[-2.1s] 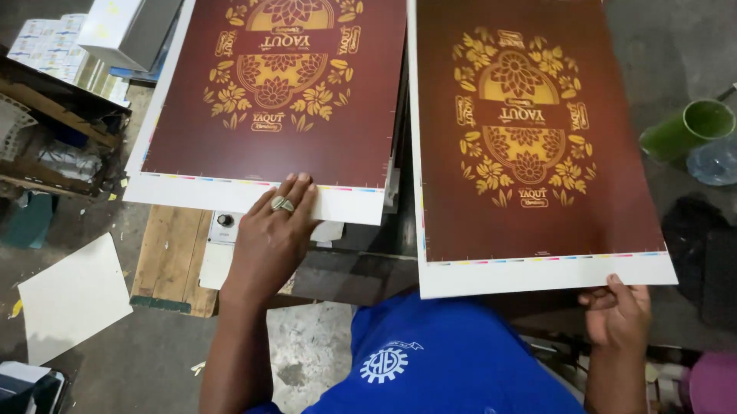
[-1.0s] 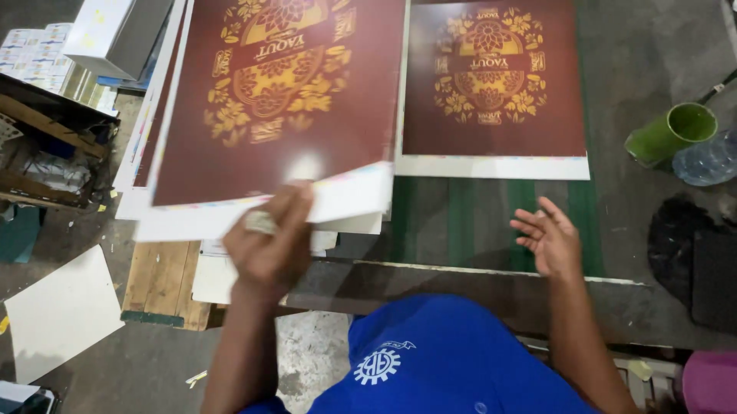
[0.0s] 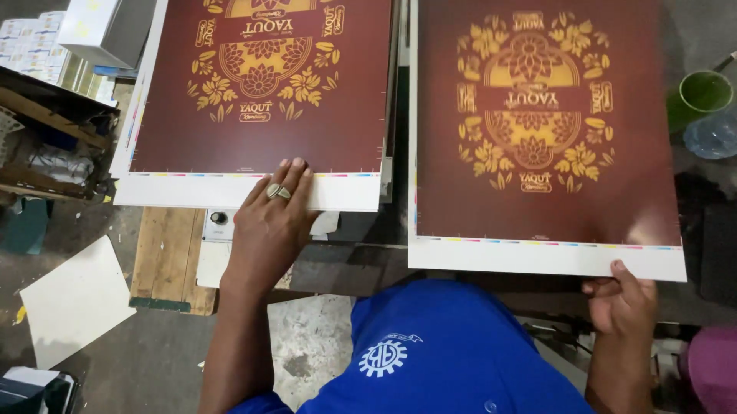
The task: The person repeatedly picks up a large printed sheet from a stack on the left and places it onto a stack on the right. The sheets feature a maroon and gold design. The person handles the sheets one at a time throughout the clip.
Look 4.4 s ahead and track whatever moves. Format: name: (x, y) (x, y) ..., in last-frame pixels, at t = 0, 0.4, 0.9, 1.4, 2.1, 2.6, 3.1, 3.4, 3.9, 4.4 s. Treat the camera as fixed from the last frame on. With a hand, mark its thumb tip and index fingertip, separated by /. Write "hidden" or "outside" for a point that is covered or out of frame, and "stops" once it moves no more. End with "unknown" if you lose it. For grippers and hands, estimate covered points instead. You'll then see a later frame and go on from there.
maroon and gold printed sheet: (532, 121) (503, 137) (491, 91) (491, 91) hidden hidden hidden hidden hidden hidden
maroon and gold printed sheet: (267, 28) (272, 33) (262, 36) (348, 55) (524, 93) (512, 140) (501, 112) (501, 94) (501, 94) hidden
maroon and gold printed sheet: hidden hidden hidden (181, 66) (181, 66) (290, 40) (284, 44) (273, 47) (378, 70) (508, 71)
left hand: (316, 212)/(307, 171) (311, 189)/(310, 173) (271, 186)/(276, 164) (462, 226)/(466, 191) (332, 220)/(299, 161) (292, 196)/(306, 170) (315, 225)/(309, 181) (245, 177)/(244, 151) (465, 237)/(468, 201) (358, 240)/(341, 182)
right hand: (616, 262)/(619, 258) (586, 270)/(587, 260) (576, 225)/(577, 216) (503, 228)/(488, 196) (610, 258)/(612, 250) (594, 278)/(596, 271) (570, 229)/(570, 219) (574, 235)/(576, 222) (501, 235)/(484, 211) (599, 242)/(597, 234)

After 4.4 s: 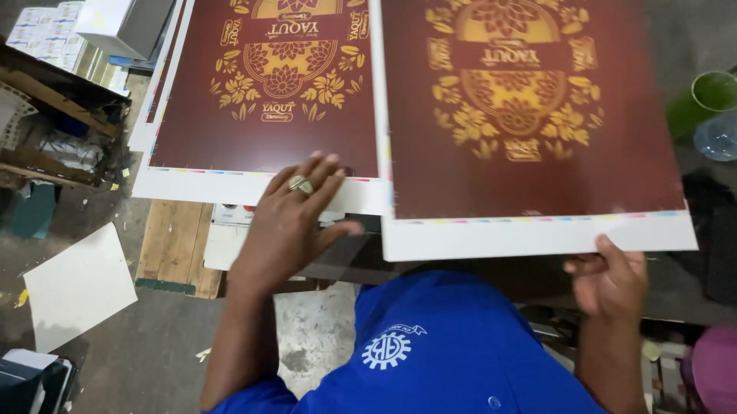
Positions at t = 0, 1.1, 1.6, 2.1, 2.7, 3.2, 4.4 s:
maroon and gold printed sheet: (510, 55) (510, 114) (500, 70) (500, 70) hidden hidden hidden
maroon and gold printed sheet: (294, 29) (287, 21) (285, 24) (401, 43) (537, 93) (517, 132) (560, 70)
maroon and gold printed sheet: hidden hidden hidden (230, 48) (230, 48) (287, 23) (365, 98)
left hand: (358, 229)/(342, 171) (316, 180)/(319, 156) (318, 193)/(318, 169) (489, 252)/(486, 214) (359, 195)/(336, 142) (321, 182)/(327, 159) (466, 248)/(469, 213)
right hand: (603, 238)/(600, 230) (567, 248)/(568, 237) (564, 229)/(566, 215) (504, 217)/(494, 199) (617, 260)/(619, 249) (589, 268)/(593, 263) (486, 236)/(483, 208)

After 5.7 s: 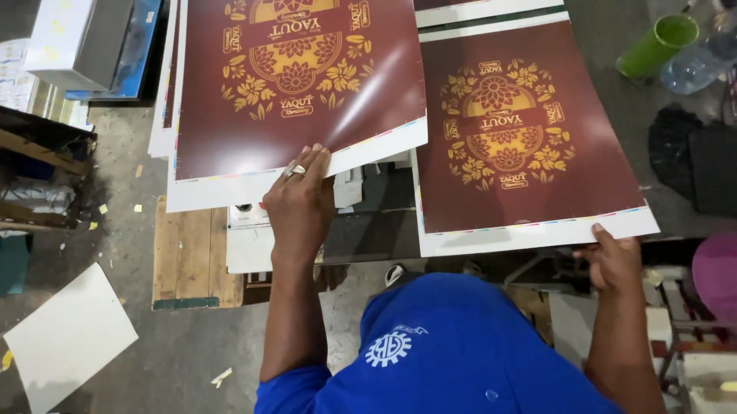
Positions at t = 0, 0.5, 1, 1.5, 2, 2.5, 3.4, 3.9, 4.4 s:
maroon and gold printed sheet: (503, 121) (489, 81) (569, 59) hidden hidden hidden hidden hidden hidden
maroon and gold printed sheet: (296, 25) (295, 46) (427, 75) (498, 113) (501, 123) (497, 114) (500, 48) hidden hidden
maroon and gold printed sheet: hidden hidden (277, 98) (277, 98) (277, 98) (277, 98) (293, 68) hidden hidden
left hand: (323, 171)/(324, 152) (315, 186)/(317, 163) (475, 219)/(477, 188) (198, 228)/(190, 226) (238, 211)/(226, 217) (230, 214)/(214, 219) (328, 185)/(314, 165) unknown
right hand: (595, 227)/(600, 213) (569, 168)/(561, 166) (524, 213)/(509, 196) (615, 226)/(616, 205) (598, 247)/(601, 238) (588, 238)/(588, 231) (570, 181)/(566, 168) unknown

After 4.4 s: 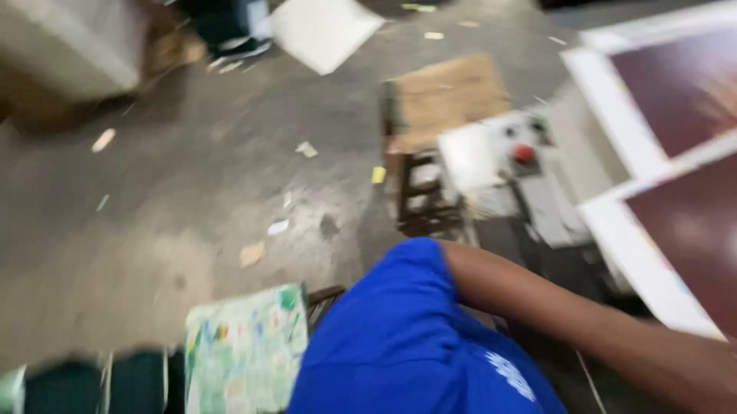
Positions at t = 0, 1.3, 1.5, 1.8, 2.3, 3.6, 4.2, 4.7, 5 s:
maroon and gold printed sheet: (685, 86) outside outside outside outside outside outside hidden hidden
right hand: (685, 392)/(675, 370) outside outside outside outside outside outside outside outside

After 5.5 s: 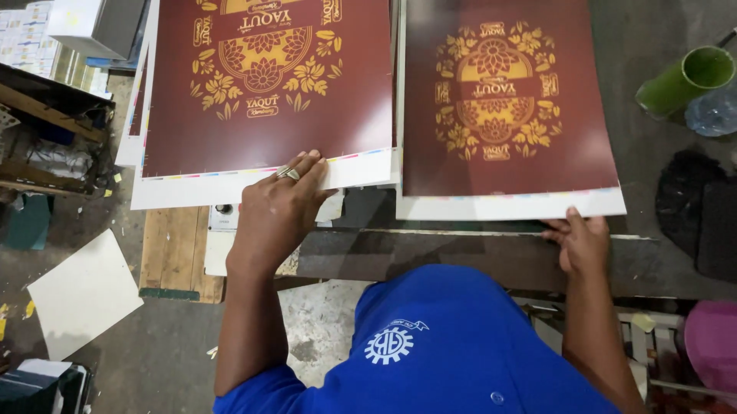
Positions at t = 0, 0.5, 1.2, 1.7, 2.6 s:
maroon and gold printed sheet: (495, 89) (492, 40) hidden hidden hidden
maroon and gold printed sheet: (265, 21) (278, 22) (493, 43) (521, 112) (497, 55)
maroon and gold printed sheet: hidden (159, 112) (159, 112) (271, 18) (277, 49)
left hand: (326, 189)/(319, 164) (359, 174)/(363, 151) (360, 197)/(350, 161) (303, 154)/(308, 137) (315, 177)/(319, 152)
right hand: (572, 209)/(576, 197) (538, 196)/(537, 178) (603, 225)/(602, 217) (607, 258)/(606, 253) (564, 205)/(570, 193)

